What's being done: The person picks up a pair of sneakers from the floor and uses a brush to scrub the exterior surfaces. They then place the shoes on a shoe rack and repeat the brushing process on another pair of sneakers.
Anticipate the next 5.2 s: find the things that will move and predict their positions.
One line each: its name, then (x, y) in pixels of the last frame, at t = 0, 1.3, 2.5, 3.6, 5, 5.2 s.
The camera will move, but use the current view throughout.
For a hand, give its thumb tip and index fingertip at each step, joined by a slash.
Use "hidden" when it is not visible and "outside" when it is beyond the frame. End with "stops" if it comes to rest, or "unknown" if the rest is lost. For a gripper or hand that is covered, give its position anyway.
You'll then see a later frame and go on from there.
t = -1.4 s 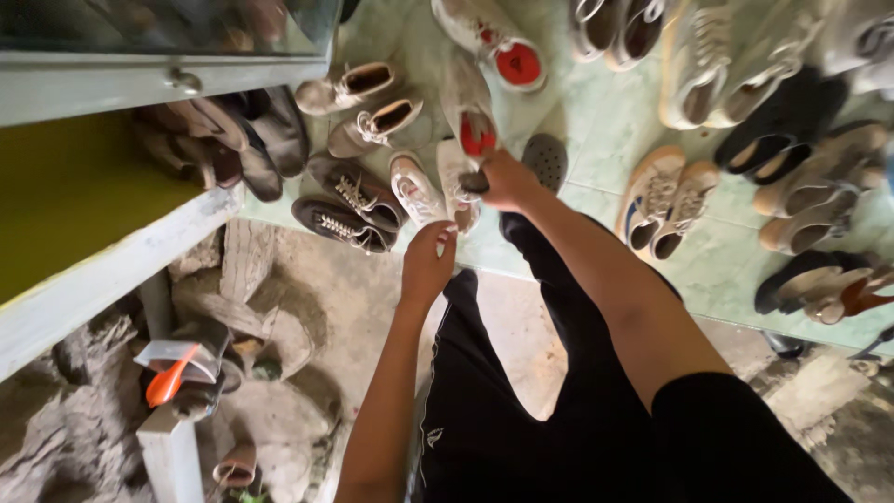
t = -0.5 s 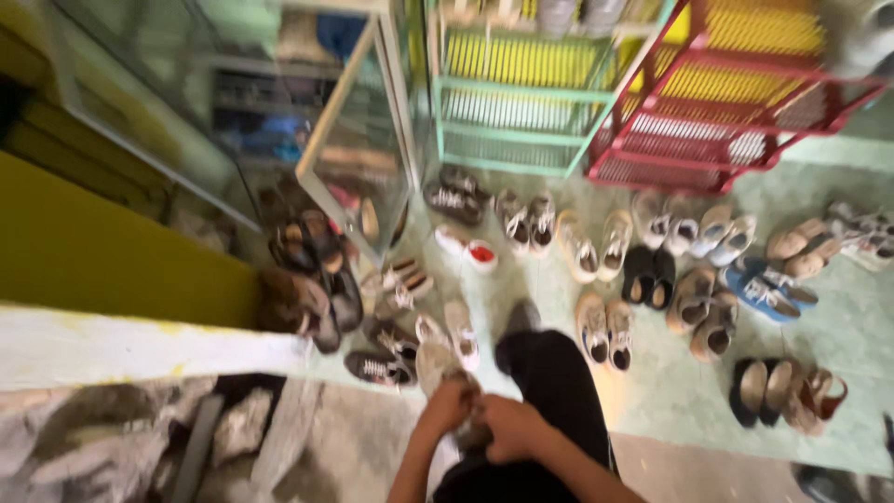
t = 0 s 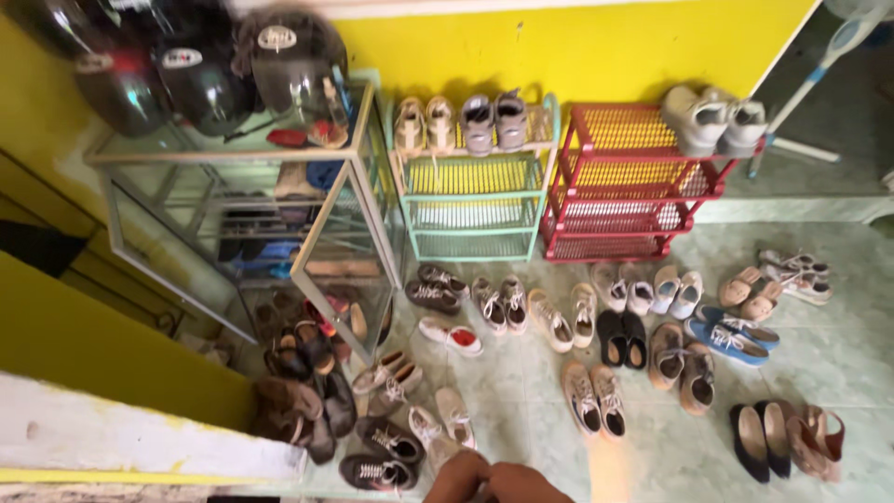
beige lace-up sneaker with red insole: (443, 456) (647, 432) (727, 456) (725, 470) (708, 465) (684, 462)
dark wooden shoe brush: hidden outside (839, 496) outside (859, 502) outside
left hand: (496, 477)/(487, 476) (631, 430)/(641, 442) (692, 492)/(686, 476) (688, 499)/(698, 490) (682, 485)/(697, 471) outside/(690, 493)
right hand: (494, 499)/(488, 486) outside (816, 467)/(839, 455) (814, 475)/(826, 466) outside/(846, 471) outside/(861, 468)

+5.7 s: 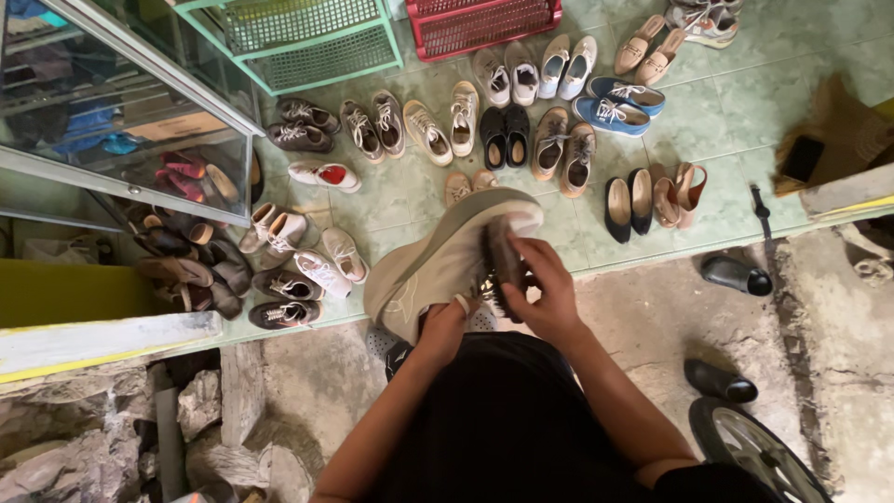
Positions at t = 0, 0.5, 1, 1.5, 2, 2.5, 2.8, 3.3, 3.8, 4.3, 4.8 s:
beige lace-up sneaker with red insole: (444, 263) (443, 269) (444, 266) (445, 266) (448, 267) (452, 264) (477, 248) (482, 245) (487, 245) (492, 237) (493, 239)
dark wooden shoe brush: (506, 268) (492, 271) (496, 271) (509, 261) (545, 243) (541, 250) (494, 287) (493, 290) (509, 283) (525, 256) (521, 269)
left hand: (470, 299)/(480, 302) (468, 291)/(485, 285) (463, 304)/(477, 301) (461, 307)/(476, 300) (455, 308)/(467, 290) (443, 288)/(472, 277) (428, 267)/(461, 250) (411, 249)/(459, 236) (403, 247)/(469, 241) (413, 250)/(475, 238) (413, 249)/(477, 236)
right hand: (507, 286)/(514, 238) (486, 294)/(491, 248) (487, 296)/(491, 251) (496, 284)/(506, 241) (528, 257)/(551, 219) (521, 268)/(540, 226) (485, 309)/(493, 271) (490, 316)/(495, 277) (492, 305)/(528, 263) (509, 272)/(548, 234) (510, 283)/(534, 245)

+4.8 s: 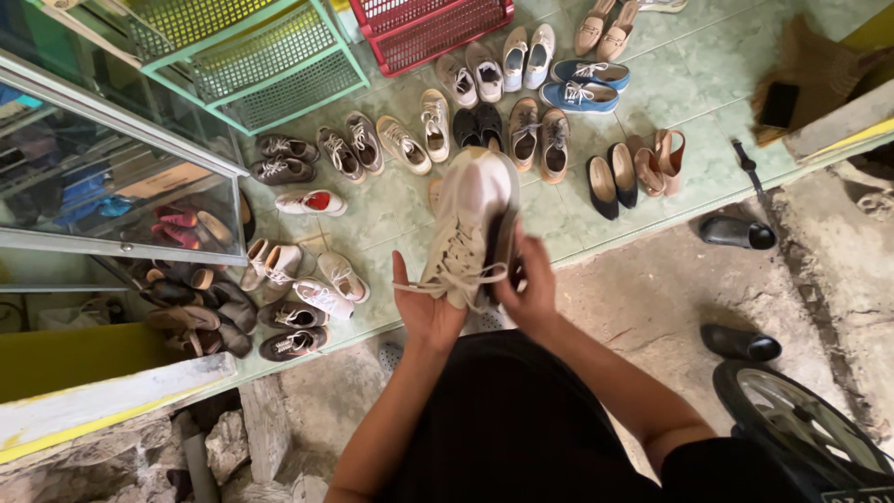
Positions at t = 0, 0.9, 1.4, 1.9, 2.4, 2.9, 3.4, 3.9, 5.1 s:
beige lace-up sneaker with red insole: (469, 229) (452, 251) (443, 261) (444, 270) (439, 272) (443, 274) (456, 276) (472, 267) (445, 262)
dark wooden shoe brush: (504, 254) (524, 226) (525, 226) (536, 231) (496, 262) (476, 271) (536, 260) (537, 274) (503, 231)
left hand: (393, 252)/(454, 229) (407, 268)/(449, 247) (435, 282)/(469, 268) (472, 308)/(476, 288) (496, 320)/(486, 279) (517, 338)/(500, 307) (488, 298)/(487, 287) (481, 284)/(467, 263) (464, 241)/(462, 236)
right hand: (496, 270)/(513, 228) (508, 243)/(523, 206) (509, 242)/(521, 205) (519, 247)/(535, 211) (492, 278)/(482, 242) (484, 298)/(458, 268) (534, 282)/(517, 252) (542, 275)/(530, 245) (498, 250)/(521, 193)

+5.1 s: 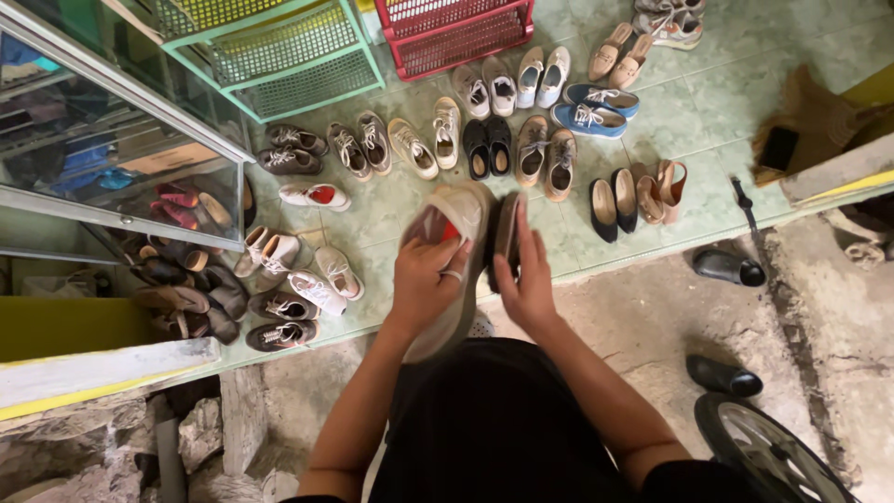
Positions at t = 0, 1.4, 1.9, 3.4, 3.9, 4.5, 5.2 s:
beige lace-up sneaker with red insole: (447, 265) (448, 259) (446, 277) (442, 344) (456, 292) (500, 207) (556, 211)
dark wooden shoe brush: (506, 242) (461, 292) (491, 262) (480, 321) (486, 338) (590, 257) (599, 235)
left hand: (468, 247)/(466, 241) (447, 220)/(454, 224) (455, 235)/(457, 240) (443, 305)/(445, 309) (446, 250)/(452, 259) (456, 203)/(457, 203) (545, 237)/(551, 229)
right hand: (499, 259)/(526, 206) (460, 321)/(444, 282) (481, 285)/(483, 240) (478, 345)/(472, 300) (484, 367)/(474, 321) (583, 284)/(581, 240) (597, 260)/(599, 213)

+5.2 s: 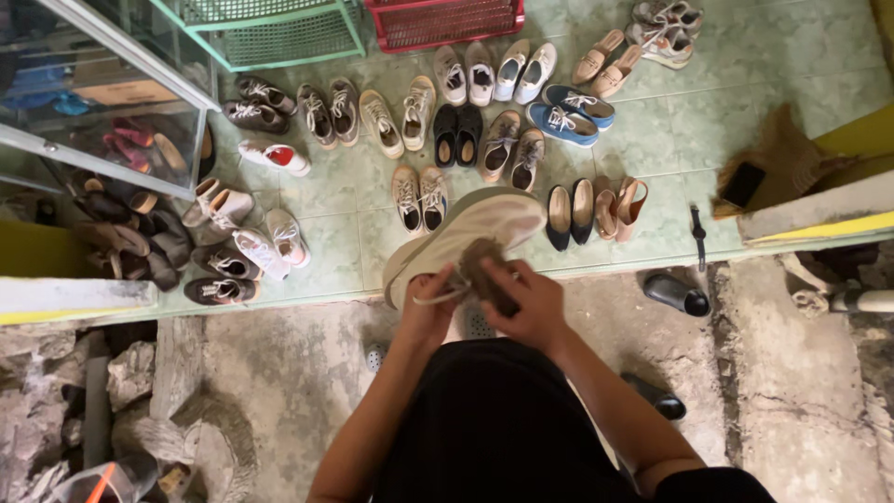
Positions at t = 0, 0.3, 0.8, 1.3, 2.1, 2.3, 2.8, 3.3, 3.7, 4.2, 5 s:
beige lace-up sneaker with red insole: (461, 243) (453, 252) (445, 260) (445, 275) (447, 270) (445, 271) (437, 262) (455, 281) (445, 279) (447, 272) (464, 260)
dark wooden shoe brush: (490, 277) (536, 241) (485, 271) (489, 253) (493, 265) (499, 266) (513, 277) (505, 273) (491, 236) (492, 276) (528, 284)
left hand: (444, 268)/(454, 260) (463, 286)/(468, 298) (466, 299)/(476, 298) (474, 314)/(472, 308) (478, 303)/(485, 279) (471, 309)/(478, 288) (405, 262)/(426, 295) (428, 251)/(442, 271) (449, 262)/(458, 253) (416, 241)/(439, 243) (458, 267)/(458, 257)
right hand: (487, 300)/(490, 256) (519, 259)/(530, 217) (481, 296)/(474, 251) (478, 276)/(485, 229) (488, 288)/(490, 240) (492, 287)/(500, 242) (505, 290)/(515, 253) (498, 298)/(506, 250) (480, 263)/(498, 215) (480, 298)/(496, 255) (529, 294)/(536, 260)

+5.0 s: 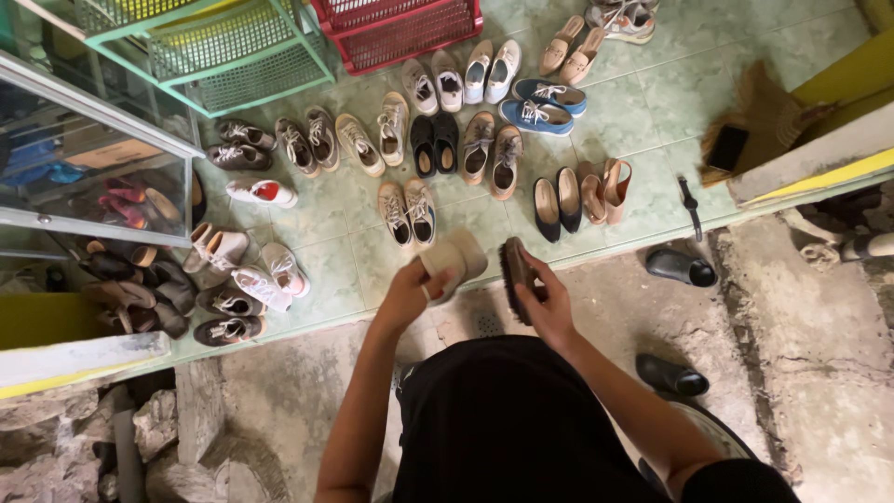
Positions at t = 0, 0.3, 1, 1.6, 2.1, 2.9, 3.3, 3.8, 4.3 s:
beige lace-up sneaker with red insole: (451, 265) (463, 283) (455, 293) (444, 304) (447, 288) (458, 268) (454, 259) (443, 248) (440, 253)
dark wooden shoe brush: (518, 279) (507, 282) (503, 287) (502, 288) (506, 282) (498, 259) (502, 252) (492, 254) (460, 303)
left hand: (446, 274)/(446, 264) (450, 320)/(467, 288) (446, 322)/(446, 276) (429, 356)/(467, 329) (454, 347)/(485, 325) (416, 337)/(443, 311) (432, 322)/(431, 307) (425, 283)/(438, 276) (391, 270)/(413, 265)
right hand: (520, 289)/(523, 255) (520, 271)/(502, 260) (517, 276)/(493, 266) (511, 281)/(489, 265) (514, 270)/(494, 278) (530, 274)/(498, 278) (518, 269)/(492, 265) (473, 288)/(493, 233) (473, 323)/(460, 285)

